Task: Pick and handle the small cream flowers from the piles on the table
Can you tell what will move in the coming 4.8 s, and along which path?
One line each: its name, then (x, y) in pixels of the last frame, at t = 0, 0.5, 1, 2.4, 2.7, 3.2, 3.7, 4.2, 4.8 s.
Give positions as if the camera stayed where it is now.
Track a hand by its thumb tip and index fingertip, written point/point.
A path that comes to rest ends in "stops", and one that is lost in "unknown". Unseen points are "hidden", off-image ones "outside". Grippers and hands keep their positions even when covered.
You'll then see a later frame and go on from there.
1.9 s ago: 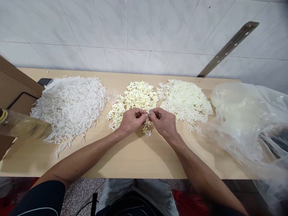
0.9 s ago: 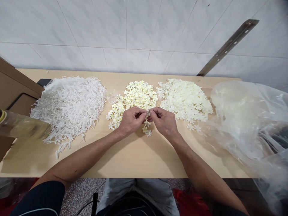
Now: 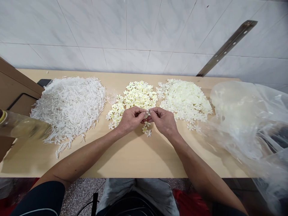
small cream flower: hidden hidden hidden (154, 112) (151, 113) (149, 111) stops
right hand: (149, 111)/(147, 112) (149, 110)/(149, 111) (150, 111)/(149, 111) (154, 108)/(156, 115) (152, 110)/(153, 113) (151, 112)/(151, 108) (150, 112)/(152, 113) (151, 112)/(152, 112) (149, 115)/(149, 115)

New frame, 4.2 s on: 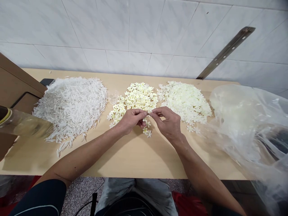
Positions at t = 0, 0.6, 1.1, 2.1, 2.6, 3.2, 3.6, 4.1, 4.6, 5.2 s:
small cream flower: hidden hidden hidden hidden hidden hidden hidden (176, 107) (154, 113) (152, 113)
left hand: (150, 113)/(148, 115) (150, 112)/(147, 117) (150, 111)/(148, 116) (149, 114)/(147, 116) (147, 111)/(145, 112) (149, 113)/(146, 114) (148, 114)/(147, 115) (149, 116)/(148, 117) (151, 121)/(153, 116) (150, 117)/(150, 115)
right hand: (152, 113)/(152, 113) (150, 115)/(150, 115) (151, 116)/(150, 115) (148, 115)/(147, 116) (155, 110)/(155, 116) (158, 107)/(156, 116) unknown

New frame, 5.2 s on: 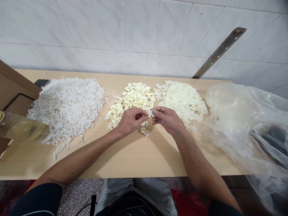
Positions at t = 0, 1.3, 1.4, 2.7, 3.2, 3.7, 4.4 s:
left hand: (147, 117)/(148, 115) (146, 112)/(144, 116) (147, 112)/(144, 115) (145, 108)/(143, 114) (147, 112)/(145, 113) stops
right hand: (152, 111)/(152, 111) (146, 114)/(146, 119) (146, 114)/(146, 120) (151, 108)/(151, 117) (149, 109)/(148, 118) (155, 106)/(153, 111) (174, 102)/(175, 110)

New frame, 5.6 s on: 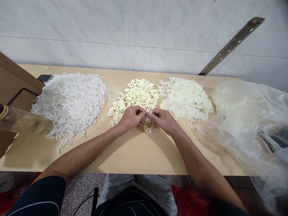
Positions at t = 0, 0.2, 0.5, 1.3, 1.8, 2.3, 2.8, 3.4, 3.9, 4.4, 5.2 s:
left hand: (148, 113)/(146, 114) (149, 113)/(146, 114) (149, 110)/(146, 112) (146, 108)/(144, 112) (147, 108)/(144, 112) (151, 110)/(148, 112) (151, 111)/(147, 113) (147, 113)/(146, 111) (150, 114)/(147, 113) (149, 113)/(148, 113) (147, 109)/(145, 108)
right hand: (147, 114)/(151, 120) (149, 112)/(150, 119) (150, 111)/(151, 117) (153, 109)/(152, 112) (156, 105)/(157, 115) (152, 107)/(151, 111) (151, 107)/(150, 111) (155, 108)/(157, 107) (151, 110)/(150, 111) (152, 109)/(153, 107) (180, 100)/(180, 98)

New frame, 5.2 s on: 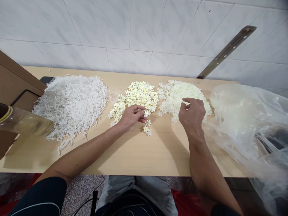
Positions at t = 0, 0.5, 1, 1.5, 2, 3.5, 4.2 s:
right hand: (179, 102)/(179, 101) (146, 114)/(147, 119) (150, 113)/(151, 119) (151, 113)/(153, 117) (150, 112)/(151, 115) (154, 109)/(153, 117) (151, 110)/(151, 114)

